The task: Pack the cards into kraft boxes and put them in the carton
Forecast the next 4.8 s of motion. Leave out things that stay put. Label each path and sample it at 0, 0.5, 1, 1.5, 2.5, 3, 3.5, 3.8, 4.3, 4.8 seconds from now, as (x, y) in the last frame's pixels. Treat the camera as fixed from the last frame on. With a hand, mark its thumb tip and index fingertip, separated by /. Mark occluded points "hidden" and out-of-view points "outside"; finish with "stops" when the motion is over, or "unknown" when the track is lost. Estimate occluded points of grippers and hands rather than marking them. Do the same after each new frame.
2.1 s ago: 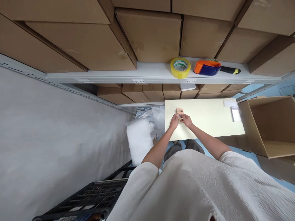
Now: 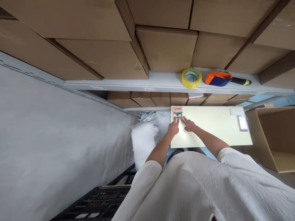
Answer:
black and yellow utility knife: (241, 81) (241, 81) (241, 81) (236, 80) (236, 125) (237, 126) stops
orange and blue tape dispenser: (218, 79) (218, 79) (218, 79) (218, 79) (218, 79) (218, 79) (217, 78) (214, 79) (230, 100) (228, 123)
left hand: (179, 128)/(179, 119) (191, 125)/(193, 118) (212, 119)/(213, 113) (215, 122)/(216, 117) (220, 127)/(221, 124) (218, 125)/(218, 121) (210, 123)/(210, 119) (203, 123)/(204, 120) (208, 126)/(210, 124) (210, 131)/(212, 128)
right hand: (185, 128)/(181, 119) (207, 121)/(204, 118) (239, 96)/(236, 92) (238, 83)/(236, 80) (234, 129)/(234, 126) (236, 118)/(233, 116) (225, 85)/(223, 76) (221, 82)/(218, 79) (234, 108)/(231, 105) (228, 128)/(227, 126)

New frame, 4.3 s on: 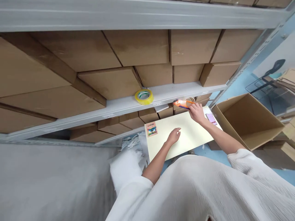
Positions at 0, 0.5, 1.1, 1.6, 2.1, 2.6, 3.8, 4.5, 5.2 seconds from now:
orange and blue tape dispenser: (184, 104) (198, 123) (199, 124) (200, 121) (202, 123) stops
left hand: (179, 132)/(182, 129) (184, 135)/(186, 133) (188, 137)/(189, 134) (188, 133)/(189, 130) (176, 150)/(175, 145) (153, 176)/(151, 168) (135, 174)/(133, 172) (138, 170)/(136, 170) (133, 171)/(132, 170)
right hand: (188, 110)/(187, 108) (200, 127)/(199, 126) (200, 128)/(200, 127) (200, 124)/(199, 124) (184, 134)/(184, 135) (159, 155)/(159, 155) (134, 155)/(134, 156) (139, 156)/(138, 155) (127, 160)/(126, 161)

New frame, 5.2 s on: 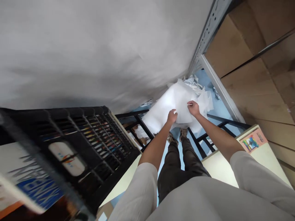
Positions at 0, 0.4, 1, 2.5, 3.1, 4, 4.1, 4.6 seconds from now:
pink illustrated card pack: (253, 141) (253, 141) (253, 141) (253, 141) (253, 141) (246, 138) (246, 137) (248, 140)
thin white foam wrap sheet: (183, 109) (196, 121) (265, 200) (235, 168) (233, 169) (230, 168) stops
left hand: (176, 113)/(176, 110) (187, 119)/(188, 113) (234, 153)/(243, 145) (224, 172)/(226, 164) (224, 165)/(230, 157) (218, 163)/(226, 155) stops
right hand: (189, 107)/(187, 104) (206, 116)/(203, 108) outside/(282, 187) (239, 188)/(240, 180) (245, 166)/(243, 159) (235, 142)/(241, 144) (235, 141)/(240, 143) (240, 144)/(243, 143)

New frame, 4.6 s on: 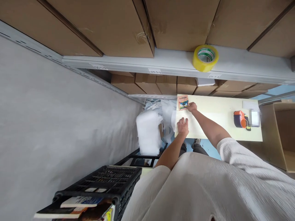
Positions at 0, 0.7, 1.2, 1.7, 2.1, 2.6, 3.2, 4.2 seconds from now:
pink illustrated card pack: (183, 103) (210, 122) stops
thin white foam wrap sheet: (194, 124) (197, 122) (197, 122) (198, 122) (195, 122) (194, 122) (194, 121) (198, 120)
left hand: (186, 128)/(187, 119) (194, 128)/(194, 120) (206, 133)/(206, 125) (206, 134)/(206, 125) (204, 131)/(206, 122) (204, 131)/(207, 123) (206, 129)/(207, 122) (203, 123)/(203, 120)
right hand: (187, 107)/(188, 105) (212, 126)/(211, 126) (221, 128)/(222, 125) (220, 126)/(222, 123) (210, 128)/(209, 124) (210, 129)/(207, 125) (213, 125)/(214, 126) (211, 123)/(209, 125)

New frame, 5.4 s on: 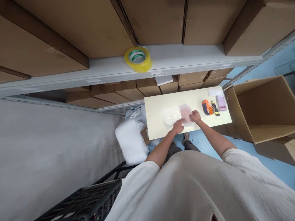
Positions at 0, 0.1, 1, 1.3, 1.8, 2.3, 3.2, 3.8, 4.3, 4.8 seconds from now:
pink illustrated card pack: (186, 114) (186, 113) (178, 115) stops
black and yellow utility knife: (215, 109) (215, 109) (215, 109) (215, 109) (214, 109) (213, 108) (204, 103) (173, 115) (168, 112) (168, 122)
left hand: (182, 128)/(185, 119) (182, 127)/(186, 118) (173, 126)/(175, 121) (175, 124)/(176, 120) (188, 126)/(189, 119) (188, 127)/(188, 121) (179, 126)/(180, 120) (162, 134)/(163, 128) (158, 135)/(159, 129) (158, 135)/(159, 129)
right hand: (191, 115)/(191, 113) (191, 115)/(192, 112) (181, 121)/(180, 118) (199, 115)/(196, 113) (215, 115)/(215, 111) (213, 112)/(213, 110) (204, 105)/(204, 104) (174, 117)/(174, 118) (167, 114)/(168, 113) (168, 123)/(170, 124)

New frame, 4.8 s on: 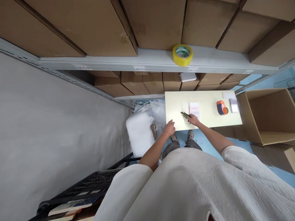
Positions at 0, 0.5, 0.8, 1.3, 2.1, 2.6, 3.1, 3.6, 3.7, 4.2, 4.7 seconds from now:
pink illustrated card pack: (195, 111) (195, 111) (195, 111) (195, 111) (194, 112) (193, 113) (194, 113) (194, 113) (193, 113) (187, 112) (183, 112)
black and yellow utility knife: (186, 116) (187, 123) (191, 113) (200, 108) (224, 62) (225, 59) (228, 60) stops
thin white foam wrap sheet: (191, 111) (191, 111) (191, 111) (191, 111) (193, 111) (193, 112) (194, 111) (193, 112) (192, 112) (187, 111) (183, 112)
left hand: (174, 127)/(175, 123) (174, 129)/(175, 125) (174, 129)/(175, 125) (174, 125)/(175, 123) (188, 118)/(189, 115) (189, 118)/(189, 114) (188, 120)/(188, 116) (188, 122)/(188, 116) (188, 122)/(188, 116) (182, 113)/(183, 111) (179, 119)/(178, 115)
right hand: (186, 117)/(188, 118) (187, 124)/(189, 125) (191, 115)/(193, 118) (201, 109)/(200, 109) (228, 64)/(225, 61) (229, 62)/(225, 60) (202, 106)/(200, 106) unknown

